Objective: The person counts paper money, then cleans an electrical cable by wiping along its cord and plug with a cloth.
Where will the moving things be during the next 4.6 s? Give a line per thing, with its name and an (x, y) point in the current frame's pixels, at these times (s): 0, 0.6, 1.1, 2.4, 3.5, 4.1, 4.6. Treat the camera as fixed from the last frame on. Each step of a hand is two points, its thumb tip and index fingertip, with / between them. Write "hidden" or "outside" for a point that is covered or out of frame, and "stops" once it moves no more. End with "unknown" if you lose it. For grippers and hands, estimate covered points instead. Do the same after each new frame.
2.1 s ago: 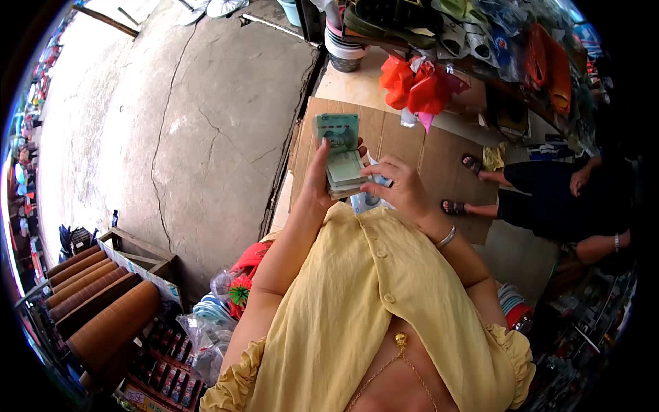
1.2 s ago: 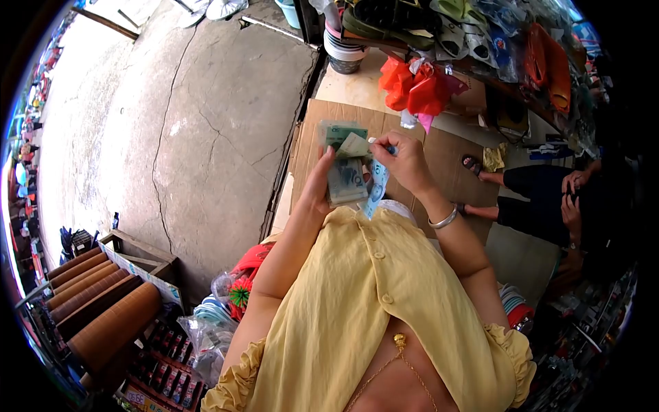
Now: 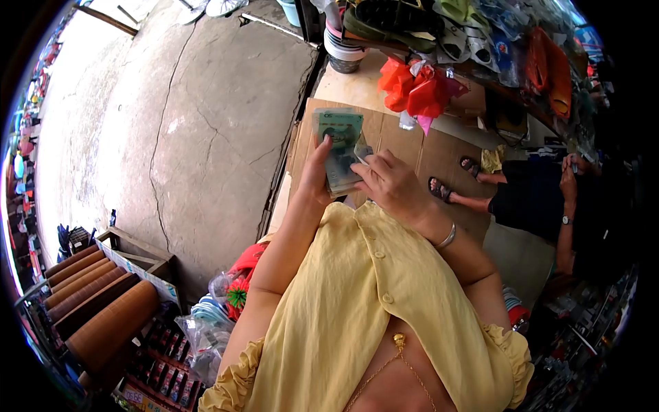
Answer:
thick stack of banknotes: (340, 151) (337, 150) (342, 157) (372, 165) (400, 162) (443, 170) (417, 152)
few blue and green banknotes: (362, 150) (362, 152) (357, 157) (542, 160) (557, 194) (589, 190) (589, 190)
left hand: (327, 133)/(348, 132) (322, 132)/(350, 132) (331, 143)/(350, 143) (365, 147)/(378, 143) (396, 145)/(406, 141) (426, 139)/(455, 152) (407, 121)/(430, 141)
right hand: (364, 183)/(358, 168) (368, 178)/(367, 167) (359, 182)/(359, 173) (547, 166)/(544, 165) (552, 204)/(546, 203) (500, 170)/(499, 167) (432, 177)/(451, 160)

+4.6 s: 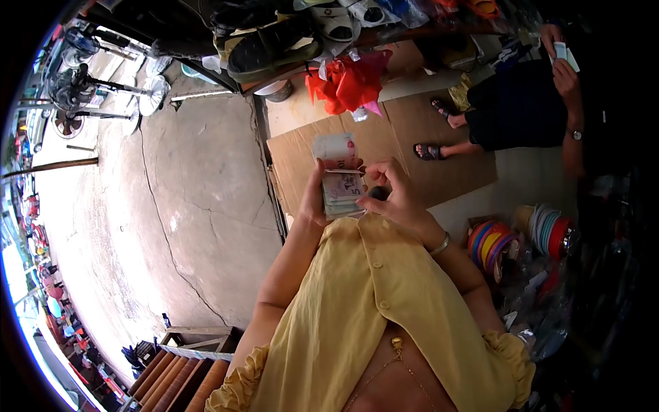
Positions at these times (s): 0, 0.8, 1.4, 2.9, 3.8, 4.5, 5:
thick stack of banknotes: (341, 179) (356, 198) (462, 259) (550, 206) (583, 181) (588, 122) hidden
left hand: (313, 159)/(350, 157) (341, 171)/(371, 185) (464, 233)/(475, 242) (551, 185)/(547, 202) (584, 162)/(588, 174) (590, 122)/(588, 113) (569, 77)/(565, 71)
right hand: (361, 201)/(371, 173) (382, 201)/(387, 188) (465, 284)/(483, 267) (557, 219)/(558, 215) (585, 188)/(582, 182) (588, 120)/(584, 116) (594, 120)/(591, 118)

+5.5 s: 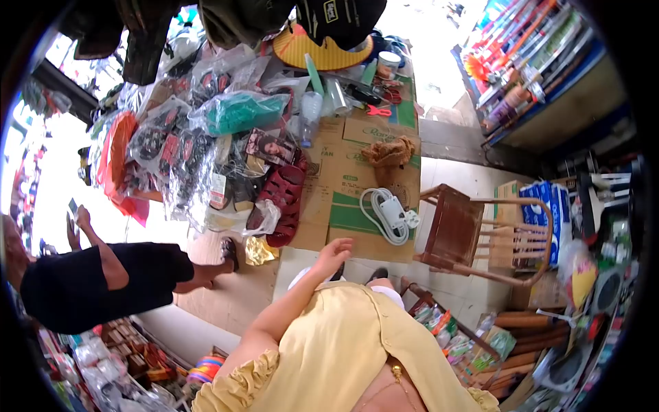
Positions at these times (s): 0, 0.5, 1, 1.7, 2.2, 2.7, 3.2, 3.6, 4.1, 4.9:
white power strip with cord: (390, 214) (390, 214) (390, 214) (390, 214) (389, 210) (387, 213) (400, 229) (386, 218) (406, 221) (389, 223)
brown cloth: (388, 153) (388, 153) (388, 153) (388, 153) (388, 153) (389, 176) (424, 202) (404, 198) (405, 218) (404, 210)
left hand: (347, 252)/(350, 240) (360, 267)/(352, 258) (361, 286)/(354, 277) (362, 277)/(354, 273) (407, 210)/(386, 209) (400, 215)/(389, 215) (413, 216)/(400, 218) (405, 216)/(393, 220) stops
right hand: (388, 312)/(380, 309) (442, 283)/(434, 285) (431, 282)/(423, 285) (463, 231)/(457, 235) (407, 149)/(395, 141) (397, 164)/(394, 159) (429, 219)/(428, 218) (407, 200)/(405, 196) (417, 222)/(420, 221) (415, 214)/(416, 213)

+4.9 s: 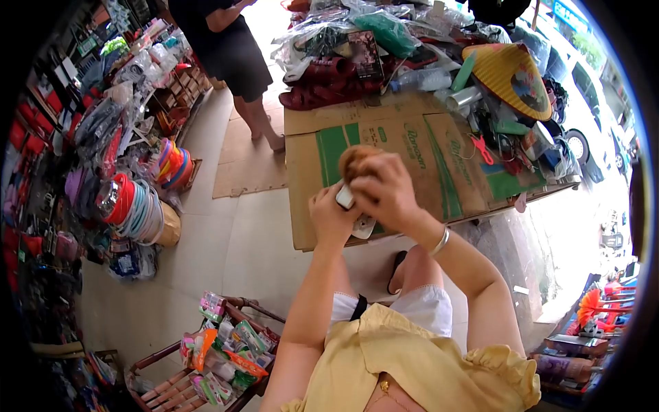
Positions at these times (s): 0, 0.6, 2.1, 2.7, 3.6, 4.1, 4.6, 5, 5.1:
white power strip with cord: (346, 197) (341, 180) (276, 204) (261, 283) (253, 274) (264, 266) (265, 256) stops
brown cloth: (358, 167) (393, 162) (374, 196) (378, 222) (361, 166) (376, 175) (389, 156) (410, 162) (400, 178)
left hand: (359, 200)/(345, 184) (353, 192)/(340, 183) (288, 223)/(276, 196) (261, 312)/(249, 275) (259, 291)/(249, 262) (262, 288)/(254, 256) (261, 282)/(253, 250) stops
right hand: (362, 192)/(360, 184) (408, 142)/(408, 134) (354, 203)/(338, 139) (382, 221)/(376, 200) (379, 149)/(376, 127) (409, 133)/(402, 129) (431, 120)/(432, 116) (449, 112)/(447, 120) (426, 138)/(434, 142)

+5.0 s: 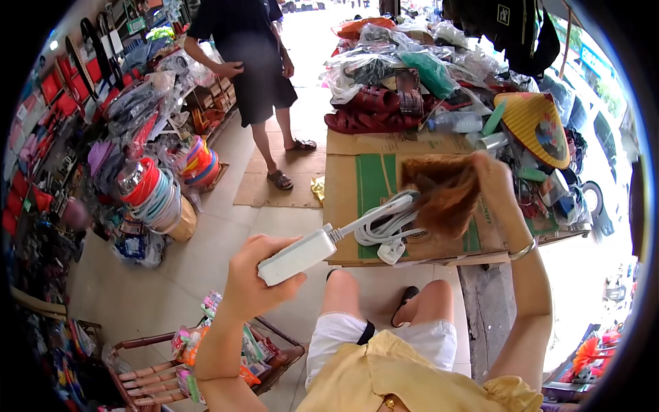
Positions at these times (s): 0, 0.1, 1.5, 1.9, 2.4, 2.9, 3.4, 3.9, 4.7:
white power strip with cord: (298, 256) (300, 257) (302, 253) (343, 246) (271, 286) (399, 212) (324, 280) (341, 243) (358, 281)
brown cloth: (443, 193) (432, 206) (457, 178) (384, 207) (405, 244) (352, 263) (386, 250) (410, 248) (423, 241)
left hand: (296, 277)/(293, 247) (298, 276)/(297, 243) (301, 274)/(298, 240) (344, 263)/(345, 232) (272, 306)/(263, 276) (314, 288)/(306, 238) (307, 309)/(304, 268) (290, 306)/(282, 270) (288, 344)/(284, 337)
right hand: (482, 151)/(478, 159) (459, 172)/(465, 178) (490, 146)/(484, 153) (386, 242)/(383, 203) (396, 235)/(406, 215) (335, 247)/(335, 241) (380, 229)/(384, 222) (402, 220)/(409, 222) (423, 221)/(427, 220)

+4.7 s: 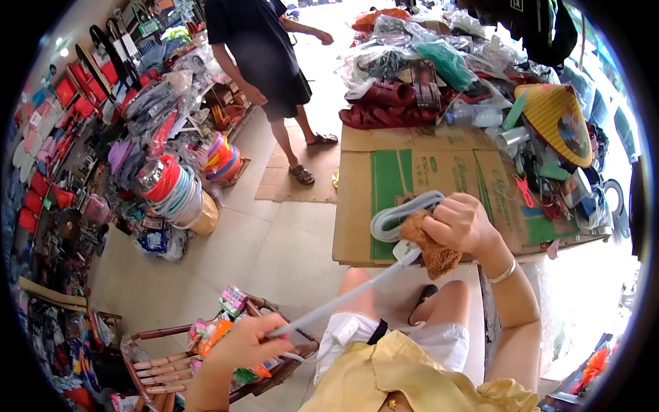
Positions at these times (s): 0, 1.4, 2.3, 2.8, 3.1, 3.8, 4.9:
white power strip with cord: (360, 286) (355, 275) (340, 307) (369, 327) (364, 314) (370, 327) (414, 308)
brown cloth: (431, 246) (377, 260) (442, 278) (409, 300) (385, 299) (454, 316) (486, 332)
left hand: (288, 344)/(286, 336) (345, 295)/(343, 248) (275, 330)/(277, 319) (358, 361)/(396, 331) (365, 342)/(372, 321) (323, 330)/(324, 314) (367, 330)/(371, 314)
right hand: (433, 225)/(437, 224) (392, 256)/(399, 255) (445, 264)/(449, 254) (414, 279)/(422, 276) (404, 297)/(413, 294) (458, 306)/(463, 296) (486, 312)/(499, 303)

